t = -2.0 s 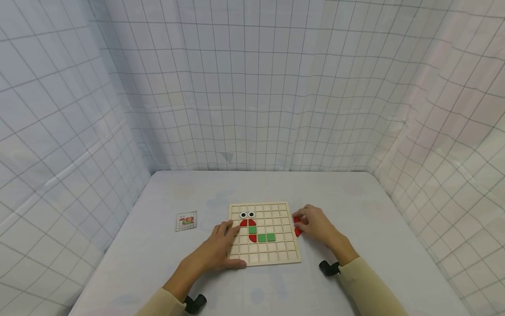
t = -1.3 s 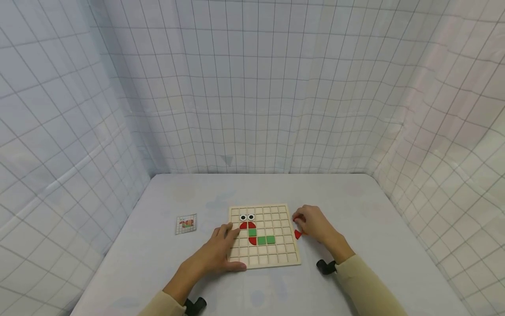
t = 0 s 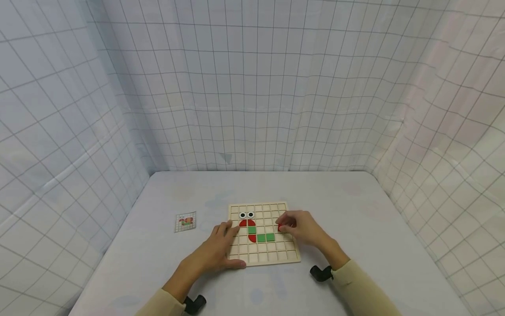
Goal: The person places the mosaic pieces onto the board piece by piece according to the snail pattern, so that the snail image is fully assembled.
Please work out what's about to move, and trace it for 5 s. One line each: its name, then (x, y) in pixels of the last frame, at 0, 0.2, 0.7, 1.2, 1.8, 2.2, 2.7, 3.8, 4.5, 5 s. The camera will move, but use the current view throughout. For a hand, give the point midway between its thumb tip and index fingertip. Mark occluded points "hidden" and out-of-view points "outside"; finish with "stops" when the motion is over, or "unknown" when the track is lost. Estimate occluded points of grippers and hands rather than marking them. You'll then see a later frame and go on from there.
red quarter-circle tile: (280, 227) (278, 230) (278, 234) stops
red quarter-circle tile: (297, 232) (297, 232) (297, 232) (297, 232) (297, 232) (297, 232) (297, 232) (298, 230) (296, 226) (286, 224)
right hand: (270, 227) (269, 230) (268, 233) (269, 236) (271, 238) (282, 229) (292, 228) (289, 232) (286, 229) (275, 225)

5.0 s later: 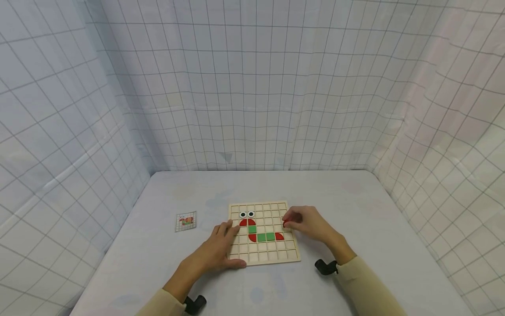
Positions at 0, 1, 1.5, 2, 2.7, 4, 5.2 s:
red quarter-circle tile: (286, 224) (264, 220) stops
right hand: (276, 224) (256, 218) (252, 218) (252, 220) (255, 220) (300, 221) (304, 222)

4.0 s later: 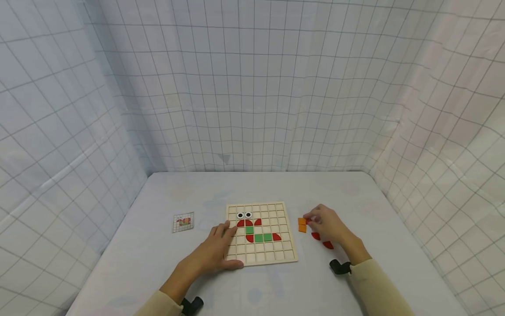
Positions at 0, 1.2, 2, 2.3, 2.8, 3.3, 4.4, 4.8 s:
red quarter-circle tile: (309, 219) (310, 220) (304, 217) (296, 219) (281, 225) (264, 228) (258, 228) (258, 229)
right hand: (297, 221) (300, 222) (295, 219) (289, 220) (274, 227) (258, 229) (250, 232) (249, 231)

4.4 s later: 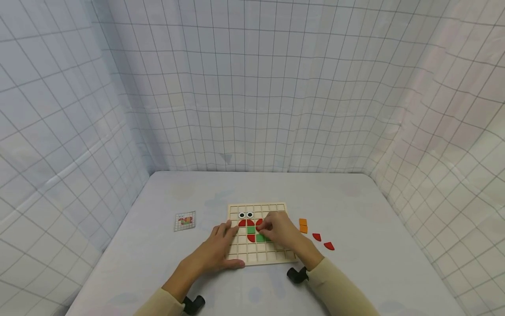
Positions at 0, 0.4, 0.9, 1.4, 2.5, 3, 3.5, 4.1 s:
right hand: (251, 232) (250, 230) (252, 229) (264, 225) (295, 220) stops

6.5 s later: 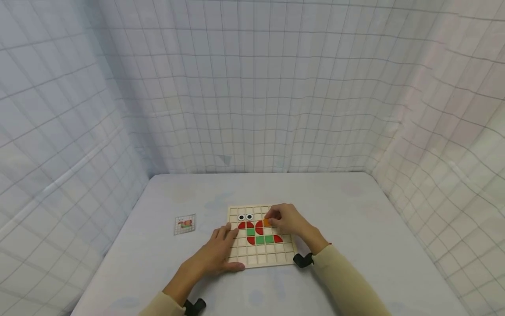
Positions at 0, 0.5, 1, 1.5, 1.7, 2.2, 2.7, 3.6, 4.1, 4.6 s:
orange square tile: (304, 232) (304, 232) (304, 232) (304, 232) (304, 232) (303, 231) (304, 230) (296, 221) (286, 220) (272, 223)
right hand: (260, 221) (259, 222) (266, 220) (285, 224) (290, 228) (295, 233) (296, 231) (287, 221) (276, 219) (264, 223)

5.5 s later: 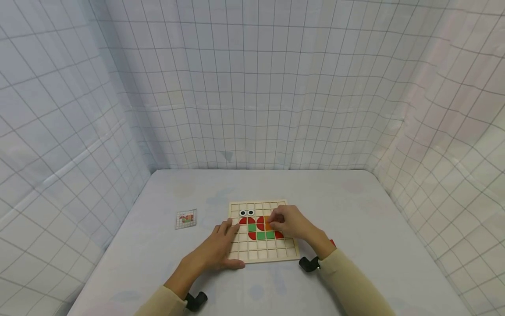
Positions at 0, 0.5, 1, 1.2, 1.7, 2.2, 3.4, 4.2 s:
red quarter-circle tile: hidden hidden hidden hidden hidden (318, 233) (307, 224) (288, 218)
right hand: (261, 225) (262, 227) (272, 225) (279, 225) (298, 228) (308, 236) (298, 226) (279, 219)

